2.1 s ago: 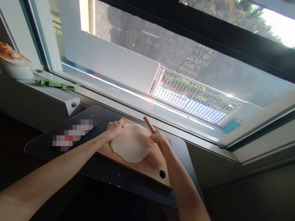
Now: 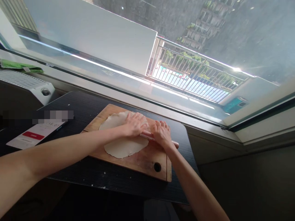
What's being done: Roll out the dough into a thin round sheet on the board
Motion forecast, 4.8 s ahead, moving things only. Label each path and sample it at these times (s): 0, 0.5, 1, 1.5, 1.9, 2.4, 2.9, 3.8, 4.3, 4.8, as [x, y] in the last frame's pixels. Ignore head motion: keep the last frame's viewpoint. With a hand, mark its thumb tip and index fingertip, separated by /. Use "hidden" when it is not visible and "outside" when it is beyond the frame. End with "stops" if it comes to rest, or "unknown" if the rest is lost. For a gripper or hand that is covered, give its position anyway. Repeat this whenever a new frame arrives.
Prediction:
flat white dough sheet: [124, 135] [124, 136] [124, 136] [125, 136] [126, 136] [124, 135] [125, 134] [119, 134] [122, 134] [120, 129]
wooden rolling pin with red label: [155, 138] [155, 139] [156, 139] [156, 139] [155, 134] [155, 138] [155, 130] [157, 134] [157, 134] [154, 142]
left hand: [146, 124]/[145, 118] [146, 124]/[145, 118] [145, 126]/[147, 119] [145, 126]/[146, 119] [147, 120]/[146, 114] [145, 124]/[145, 116] [144, 119]/[144, 115] [124, 157]/[132, 148] [112, 116]/[111, 114] [127, 112]/[129, 113]
right hand: [155, 125]/[156, 122] [154, 127]/[154, 123] [154, 127]/[153, 125] [152, 128]/[152, 126] [154, 123]/[155, 120] [151, 127]/[152, 124] [158, 118]/[158, 116] [158, 140]/[160, 138] [158, 141]/[158, 137] [159, 147]/[155, 144]

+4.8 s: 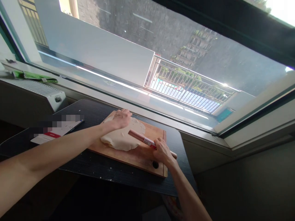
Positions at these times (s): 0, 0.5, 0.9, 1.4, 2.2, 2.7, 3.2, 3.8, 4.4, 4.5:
wooden rolling pin with red label: [152, 144] [153, 141] [152, 147] [153, 147] [152, 133] [150, 140] [149, 142] [149, 141] [132, 130] [132, 133]
left hand: [130, 118]/[131, 118] [144, 121]/[144, 116] [143, 132]/[145, 125] [142, 131]/[144, 125] [139, 141]/[141, 140] [136, 148]/[140, 149] [117, 149]/[117, 151] [135, 146]/[133, 149] [124, 129]/[124, 126] [125, 132]/[125, 129]
right hand: [156, 148]/[152, 146] [152, 129]/[152, 129] [149, 136]/[152, 131] [150, 136]/[152, 130] [151, 136]/[150, 137] [149, 125]/[147, 126] [145, 131]/[143, 133] [150, 144]/[147, 140] [137, 121]/[136, 119] [137, 123]/[137, 120]

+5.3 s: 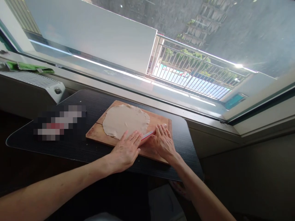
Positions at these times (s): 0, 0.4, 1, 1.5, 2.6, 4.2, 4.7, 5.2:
wooden rolling pin with red label: [146, 136] [145, 137] [136, 117] [135, 129] [133, 134] [151, 136] [159, 129] [134, 115]
left hand: [138, 146]/[142, 135] [139, 150]/[142, 139] [124, 109]/[124, 111] [124, 127]/[127, 118] [118, 141]/[123, 129] [111, 114]/[110, 112] [119, 102]/[120, 99] [127, 109]/[126, 110]
right hand: [152, 132]/[154, 125] [150, 128]/[149, 125] [143, 110]/[144, 114] [138, 129]/[142, 120] [137, 147]/[139, 131] [172, 145]/[166, 139] [178, 140]/[172, 134] [148, 116]/[144, 114]

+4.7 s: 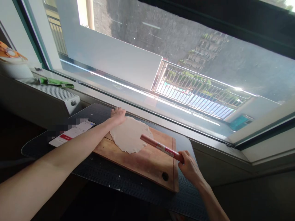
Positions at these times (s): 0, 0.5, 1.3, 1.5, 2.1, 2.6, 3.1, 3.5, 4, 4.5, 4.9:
wooden rolling pin with red label: [163, 148] [139, 132] [140, 135] [141, 145] [140, 150] [140, 153] [141, 152] [141, 148] [142, 150] [141, 149] [158, 154]
left hand: [126, 117]/[127, 115] [133, 125]/[132, 126] [135, 128]/[134, 123] [131, 150]/[134, 140] [129, 154]/[133, 143] [129, 156]/[133, 144] [131, 151]/[133, 139] [133, 146]/[134, 137] [135, 148]/[136, 137] [137, 148]/[137, 138] [132, 148]/[132, 150]
right hand: [182, 162]/[176, 155] [152, 134]/[148, 131] [145, 132]/[146, 129] [147, 155]/[148, 143] [148, 155]/[148, 145] [148, 161]/[149, 148] [146, 159]/[149, 146] [142, 154]/[146, 141] [142, 159]/[146, 143] [144, 155]/[146, 142] [170, 161]/[167, 159]

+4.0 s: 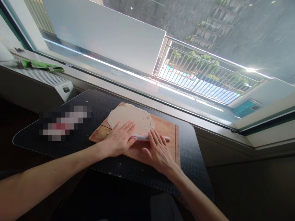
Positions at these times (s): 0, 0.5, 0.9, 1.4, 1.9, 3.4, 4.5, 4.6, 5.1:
flat white dough sheet: [131, 122] [131, 122] [130, 124] [130, 123] [130, 122] [131, 123] [135, 129] stops
wooden rolling pin with red label: [143, 138] [142, 137] [160, 141] [169, 127] [153, 114] [146, 109] [165, 133] [166, 136] [160, 134]
left hand: [135, 136]/[136, 125] [138, 136]/[138, 125] [132, 136]/[132, 139] [134, 144]/[136, 144] [135, 137]/[134, 138] [120, 109]/[116, 111] [134, 112]/[131, 109] [128, 116]/[123, 111] [121, 117]/[122, 114]
right hand: [143, 146]/[147, 131] [145, 143]/[147, 129] [172, 147]/[169, 145] [172, 142]/[171, 141] [153, 125]/[152, 123] [145, 117]/[148, 113] [168, 141]/[173, 146] [170, 144]/[173, 146] [169, 143]/[170, 144]

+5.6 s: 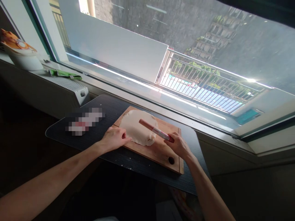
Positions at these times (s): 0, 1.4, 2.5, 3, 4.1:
left hand: [130, 137]/[124, 139] [124, 130]/[124, 133] [116, 136]/[122, 135] [119, 138]/[123, 137] [121, 135]/[124, 134]
right hand: [165, 140]/[166, 139] [127, 132]/[125, 134] [132, 140]/[125, 138] [132, 143]/[124, 138] [131, 139]/[124, 138]

